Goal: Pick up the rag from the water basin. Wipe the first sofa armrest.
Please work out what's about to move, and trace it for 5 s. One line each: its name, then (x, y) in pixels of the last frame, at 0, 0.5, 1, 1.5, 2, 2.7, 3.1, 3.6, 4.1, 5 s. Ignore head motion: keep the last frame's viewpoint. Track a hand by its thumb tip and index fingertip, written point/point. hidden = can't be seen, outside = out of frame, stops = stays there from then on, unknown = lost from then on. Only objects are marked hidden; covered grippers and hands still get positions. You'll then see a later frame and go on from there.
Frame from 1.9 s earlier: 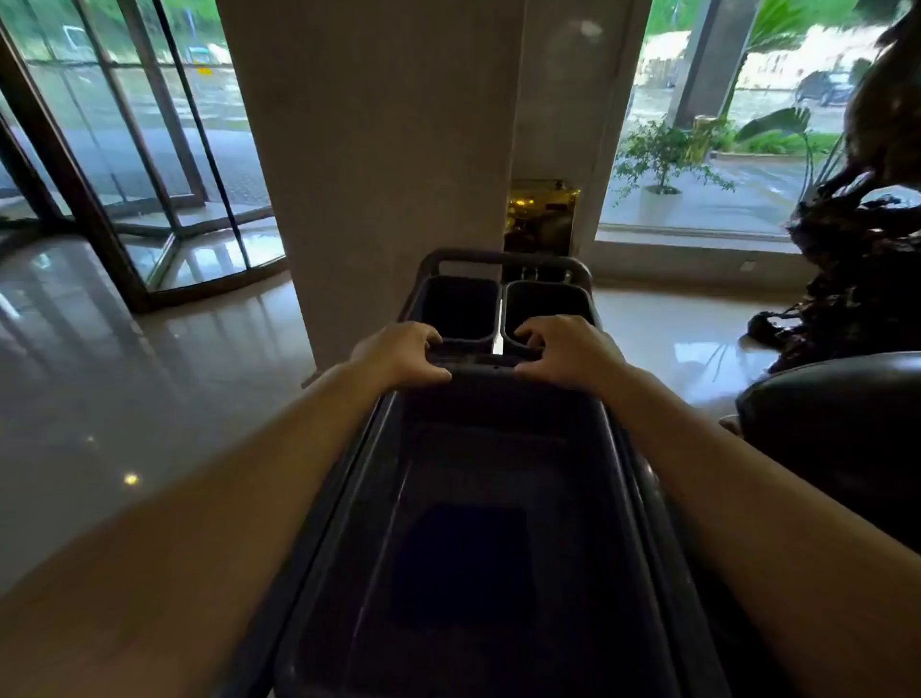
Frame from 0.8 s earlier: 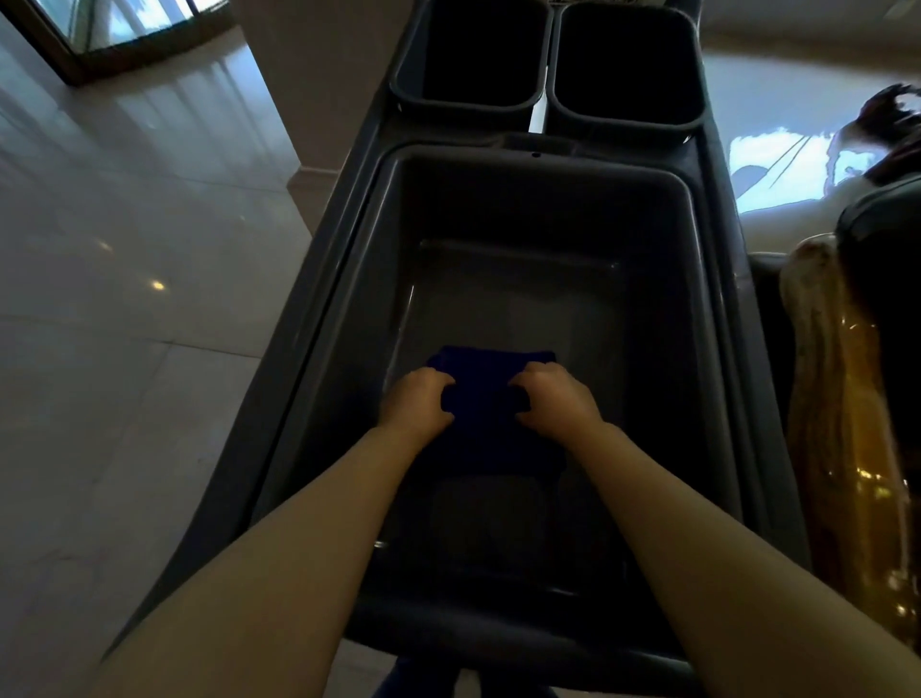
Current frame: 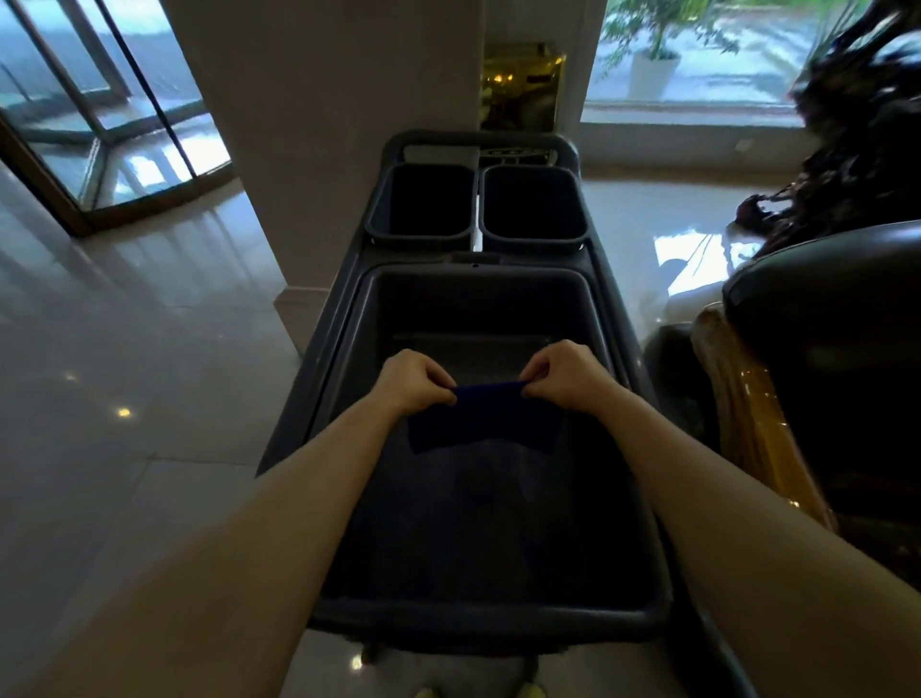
dark blue rag: (485, 414) (680, 409) outside outside outside (875, 611) (840, 553) (791, 450) (752, 381) (779, 439)
left hand: (456, 399)/(459, 389) (634, 371)/(640, 355) outside outside (884, 608)/(881, 596) (845, 599)/(827, 562) (807, 532)/(783, 502) (768, 432)/(743, 409) (736, 366)/(715, 349) (763, 438)/(743, 413)
right hand: (527, 392)/(520, 386) (740, 371)/(727, 355) outside outside outside (864, 596)/(872, 563) (830, 532)/(842, 506) (785, 428)/(791, 407) (751, 365)/(766, 346) (775, 434)/(775, 412)

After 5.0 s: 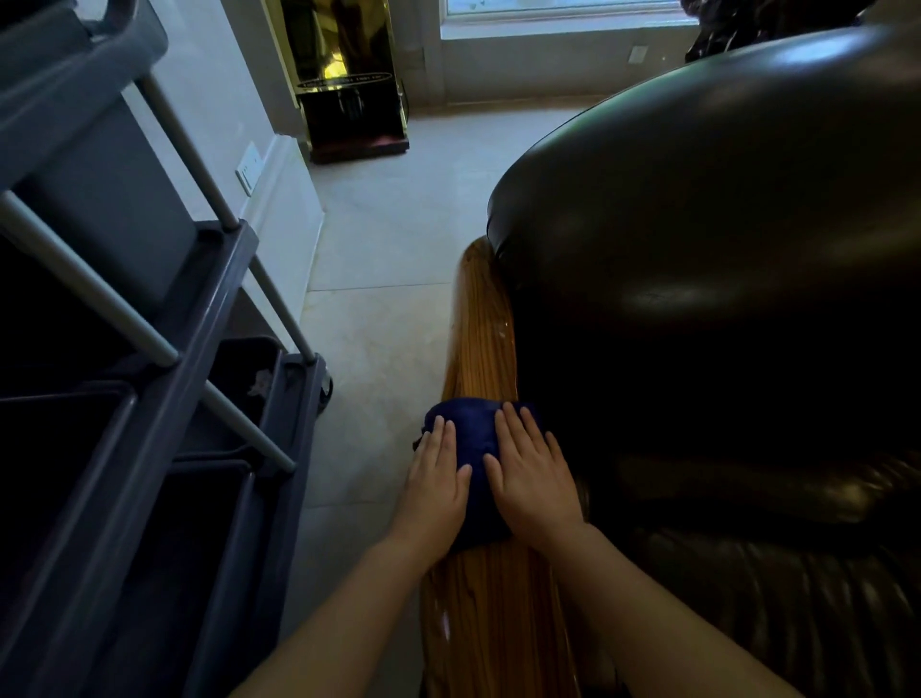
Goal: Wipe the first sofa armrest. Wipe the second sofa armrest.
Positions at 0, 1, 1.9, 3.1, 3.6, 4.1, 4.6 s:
dark blue rag: (476, 463) (478, 336) (478, 416) hidden hidden hidden hidden
left hand: (465, 460)/(444, 415) (473, 333)/(466, 302) (470, 423)/(465, 380) unknown
right hand: (488, 451)/(502, 406) (489, 326)/(491, 303) (486, 418)/(485, 379) unknown

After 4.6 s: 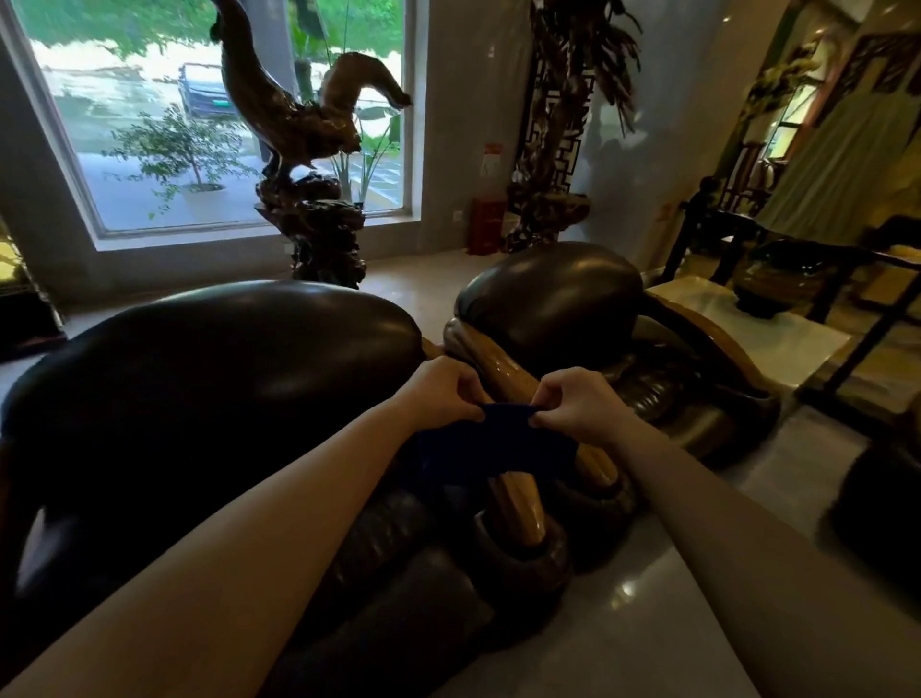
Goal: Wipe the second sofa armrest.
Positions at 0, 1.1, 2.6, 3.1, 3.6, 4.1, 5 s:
dark blue rag: (501, 442) (565, 431) (467, 389) (443, 365) (444, 369) (473, 400) (482, 416)
left hand: (485, 414)/(482, 403) (551, 429)/(555, 420) (466, 392)/(451, 380) (442, 365)/(431, 353) (447, 373)/(438, 363) (475, 409)/(465, 395) (487, 428)/(486, 423)
right hand: (530, 419)/(533, 413) (564, 421)/(564, 412) (468, 385)/(468, 373) (443, 361)/(445, 349) (448, 367)/(446, 356) (476, 401)/(476, 385) (499, 432)/(492, 422)

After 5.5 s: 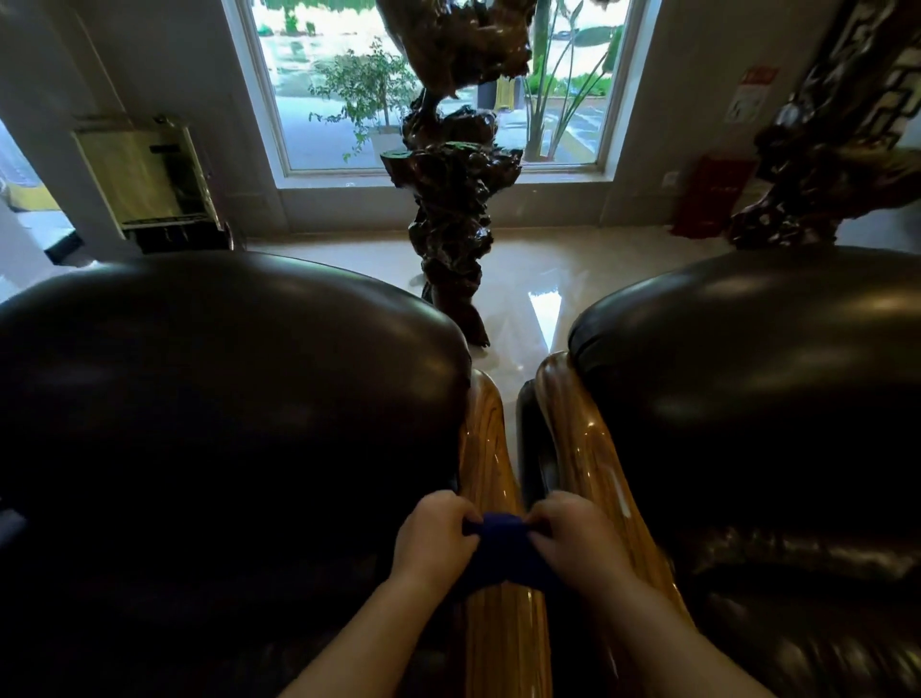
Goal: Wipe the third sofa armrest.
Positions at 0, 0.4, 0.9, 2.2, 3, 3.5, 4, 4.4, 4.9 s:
dark blue rag: (502, 551) (551, 485) (842, 471) (697, 535) (624, 522) (591, 448) (594, 453) (623, 502) (625, 506)
left hand: (482, 527)/(488, 511) (514, 448)/(523, 438) (777, 428)/(803, 420) (662, 513)/(676, 505) (617, 509)/(588, 477) (585, 432)/(561, 412) (589, 444)/(575, 421) (612, 497)/(599, 456) (609, 494)/(608, 482)
right hand: (520, 526)/(516, 522) (589, 444)/(585, 441) (911, 411)/(920, 415) (713, 508)/(716, 504) (630, 505)/(640, 475) (594, 429)/(599, 407) (600, 443)/(597, 425) (628, 489)/(629, 456) (639, 494)/(633, 486)

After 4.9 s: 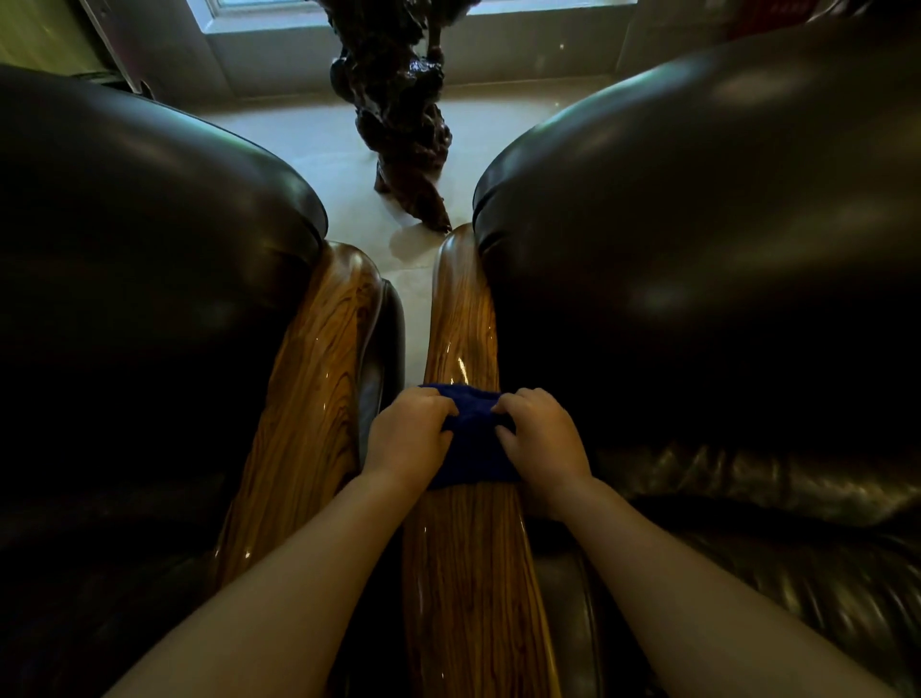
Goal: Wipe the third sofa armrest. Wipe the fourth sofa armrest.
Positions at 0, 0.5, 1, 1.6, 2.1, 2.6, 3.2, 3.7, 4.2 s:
dark blue rag: (473, 435) (508, 371) hidden hidden hidden hidden hidden outside outside
left hand: (452, 418)/(457, 401) (469, 344)/(480, 318) unknown
right hand: (496, 419)/(491, 407) (544, 337)/(544, 325) unknown

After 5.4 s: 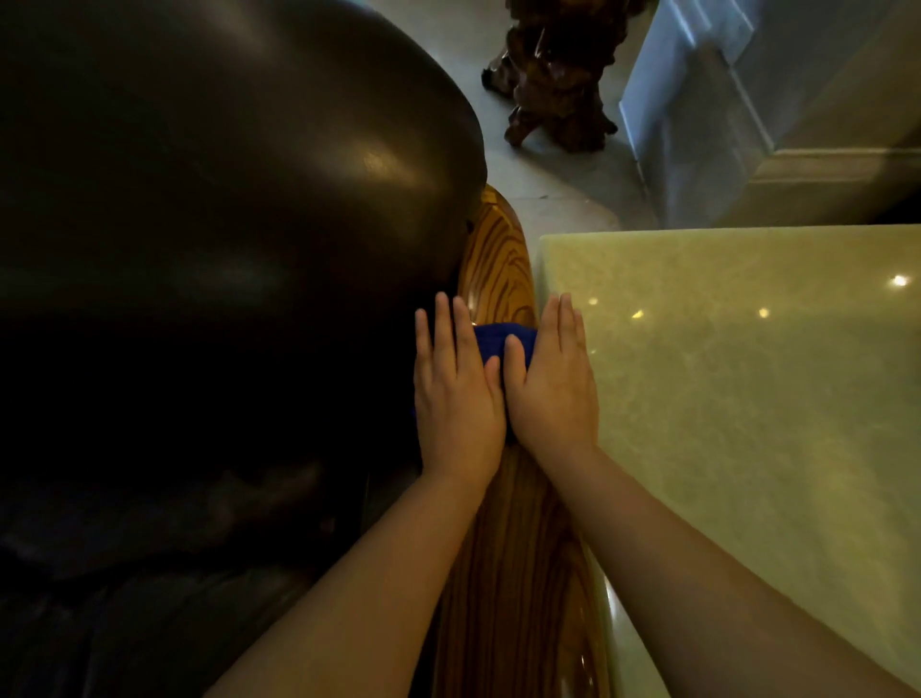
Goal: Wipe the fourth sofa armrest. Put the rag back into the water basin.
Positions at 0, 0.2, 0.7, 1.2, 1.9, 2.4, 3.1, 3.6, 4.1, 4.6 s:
dark blue rag: (502, 367) (504, 335) (516, 508) (512, 678) outside hidden hidden hidden hidden hidden
left hand: (493, 350)/(455, 295) (495, 324)/(468, 271) (505, 526)/(479, 456) outside/(466, 604) (485, 687)/(493, 646) unknown
right hand: (514, 330)/(558, 289) (521, 306)/(555, 279) (532, 494)/(583, 437) (538, 676)/(581, 581) outside/(578, 687) unknown

